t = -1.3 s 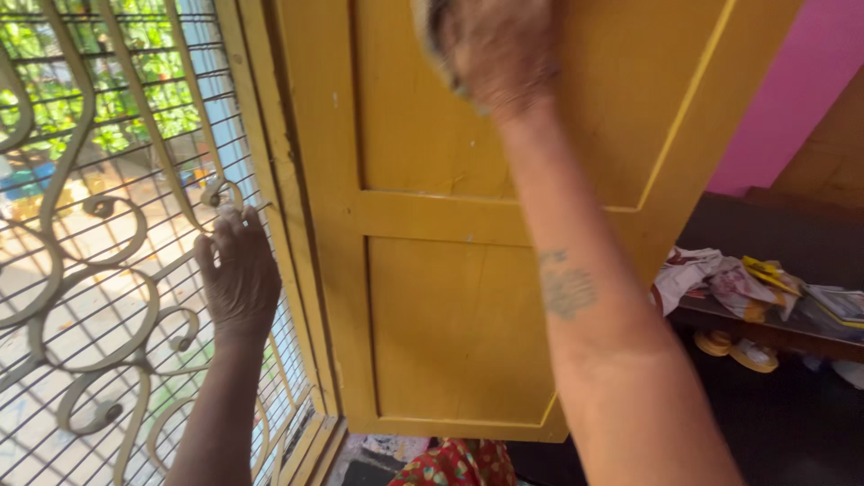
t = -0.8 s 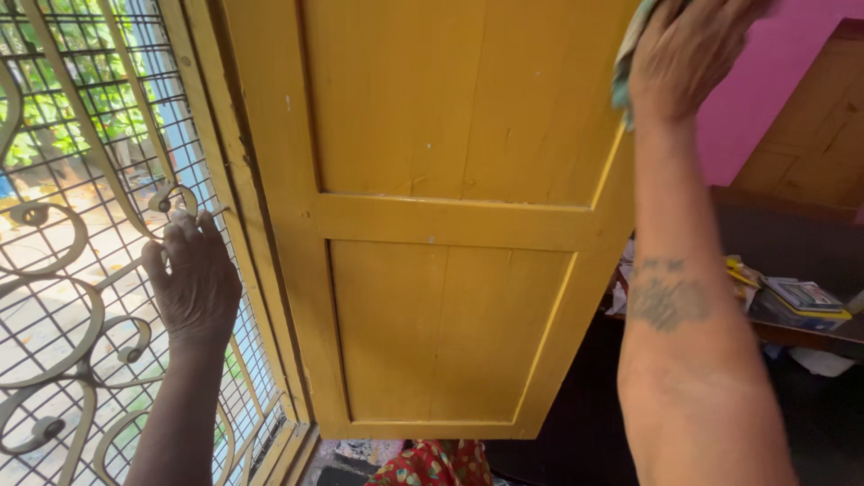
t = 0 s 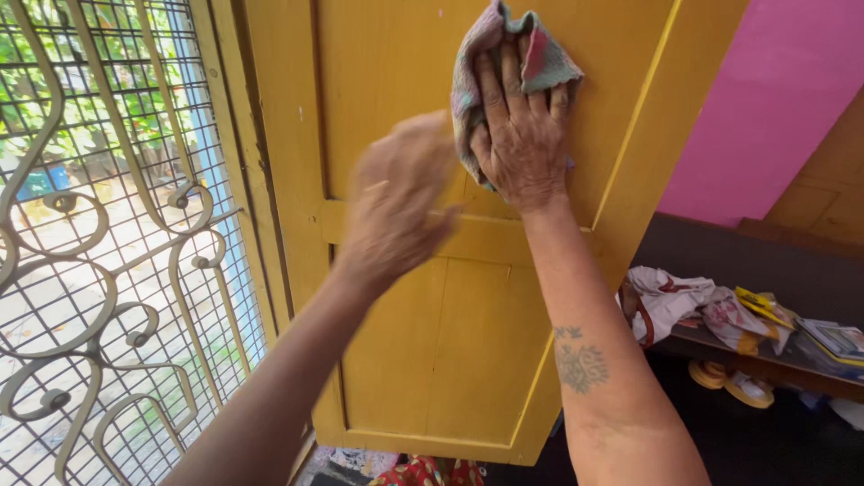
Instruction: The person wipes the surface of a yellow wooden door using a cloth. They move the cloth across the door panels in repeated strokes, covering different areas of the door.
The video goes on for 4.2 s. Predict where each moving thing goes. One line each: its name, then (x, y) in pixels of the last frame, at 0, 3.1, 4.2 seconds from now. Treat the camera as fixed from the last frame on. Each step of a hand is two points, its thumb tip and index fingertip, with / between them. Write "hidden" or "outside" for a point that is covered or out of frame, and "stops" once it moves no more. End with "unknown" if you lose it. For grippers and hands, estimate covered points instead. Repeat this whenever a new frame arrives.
pastel multicolored cleaning cloth: (513, 88) (337, 115) (328, 277)
left hand: (446, 209)/(437, 140) (345, 102)/(293, 68) (352, 261)/(297, 225)

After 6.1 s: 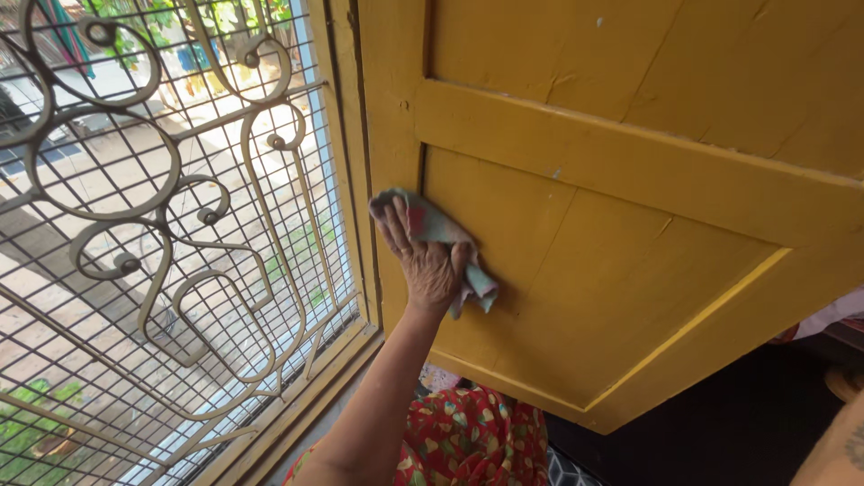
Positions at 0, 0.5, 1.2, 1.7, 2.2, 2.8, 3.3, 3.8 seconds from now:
pastel multicolored cleaning cloth: (432, 246) (413, 310) (547, 233) (626, 311) (562, 380) (620, 287) (467, 202) (483, 168)
left hand: (463, 243)/(437, 238) (435, 305)/(404, 281) (597, 254)/(583, 188) (642, 332)/(684, 311) (562, 397)/(602, 386) (629, 316)/(672, 279) (499, 211)/(477, 155) (534, 172)/(473, 108)

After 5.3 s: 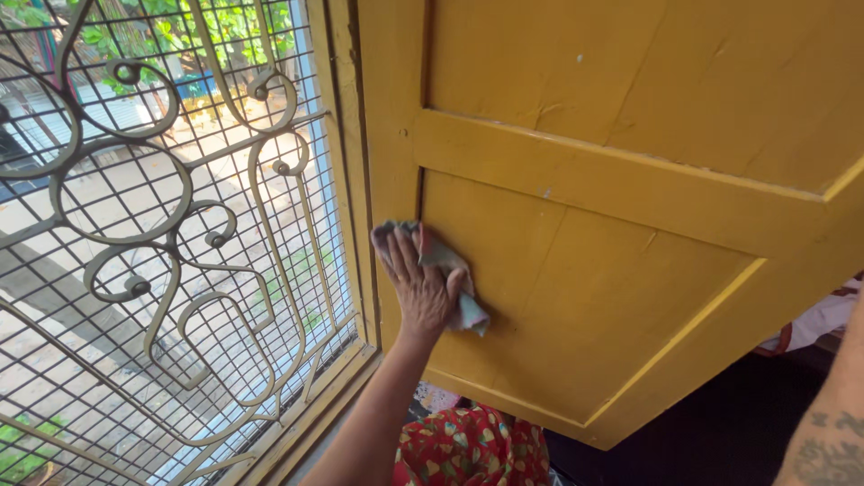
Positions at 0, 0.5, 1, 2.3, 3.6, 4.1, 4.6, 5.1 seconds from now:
pastel multicolored cleaning cloth: (432, 270) (415, 322) (479, 217) outside hidden hidden outside outside
left hand: (462, 269)/(420, 236) (439, 314)/(389, 286) (533, 232)/(496, 165) outside unknown

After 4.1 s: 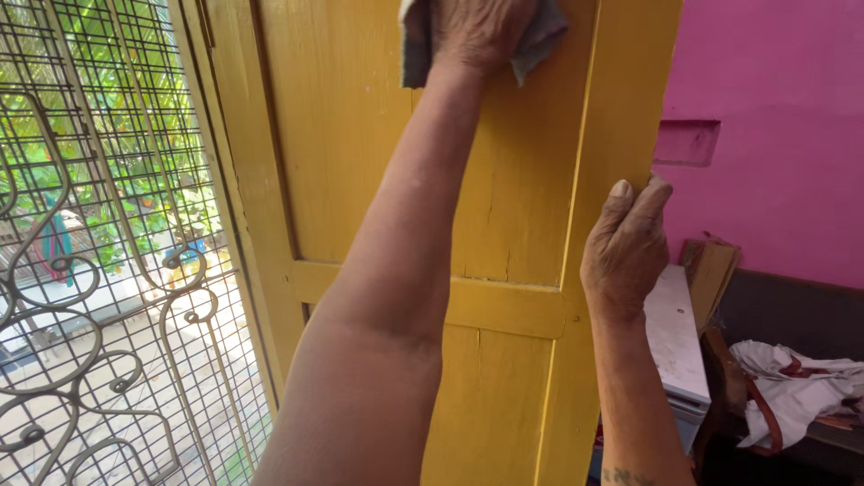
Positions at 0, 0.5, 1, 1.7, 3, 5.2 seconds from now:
pastel multicolored cleaning cloth: hidden (622, 99) (612, 182) (593, 207) (471, 304) (397, 145)
right hand: (623, 184)/(631, 189) (698, 216)/(692, 193) (653, 259)/(694, 223) (553, 178)/(605, 126) (424, 292)/(444, 253) (319, 115)/(331, 70)

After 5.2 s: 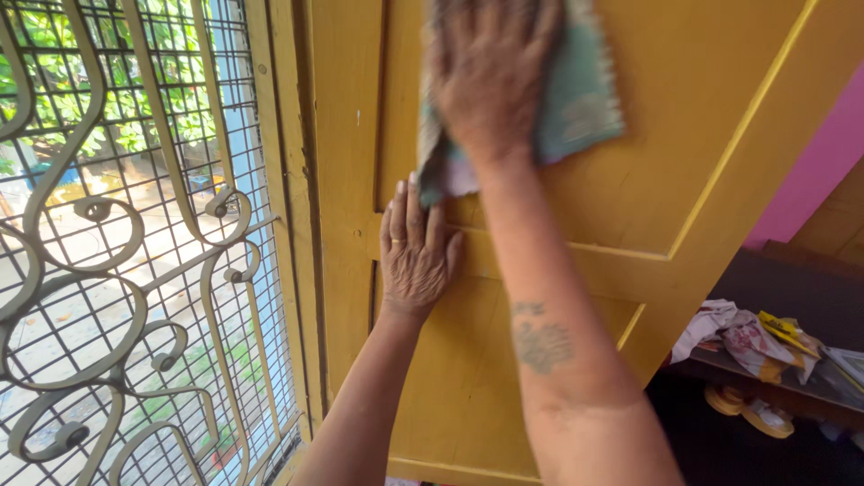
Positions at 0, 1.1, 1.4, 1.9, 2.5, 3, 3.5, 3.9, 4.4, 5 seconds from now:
pastel multicolored cleaning cloth: (527, 88) (421, 103) (394, 107) (397, 185) (510, 245) (626, 276) (600, 315) (460, 325) (402, 397) (421, 439)
left hand: (456, 231)/(431, 191) (437, 242)/(425, 221) (427, 252)/(416, 228) (380, 209)/(349, 164) (452, 208)/(430, 156) (457, 208)/(447, 154) (463, 226)/(468, 178) (455, 218)/(446, 169) (454, 224)/(437, 182) (454, 217)/(443, 167)

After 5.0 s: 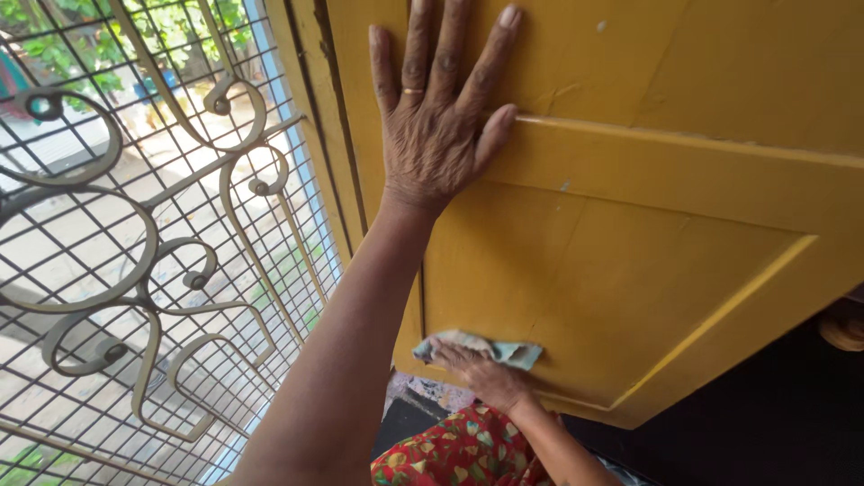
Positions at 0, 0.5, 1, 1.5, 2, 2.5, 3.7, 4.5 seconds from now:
pastel multicolored cleaning cloth: (475, 354) (598, 254) (560, 358) (621, 335) (678, 337) (617, 401) (439, 361) (621, 338)
left hand: (519, 97)/(507, 15) (513, 123)/(501, 48) (520, 166)/(504, 106) (519, 167)/(502, 100) (507, 170)/(485, 104) (511, 174)/(488, 111) (525, 163)/(503, 108) (520, 161)/(503, 102)
right hand: (462, 370)/(429, 351) (525, 258)/(521, 227) (520, 370)/(501, 349) (566, 326)/(573, 298) (650, 315)/(711, 304) (613, 386)/(662, 400) (436, 343)/(424, 335) (645, 336)/(654, 310)

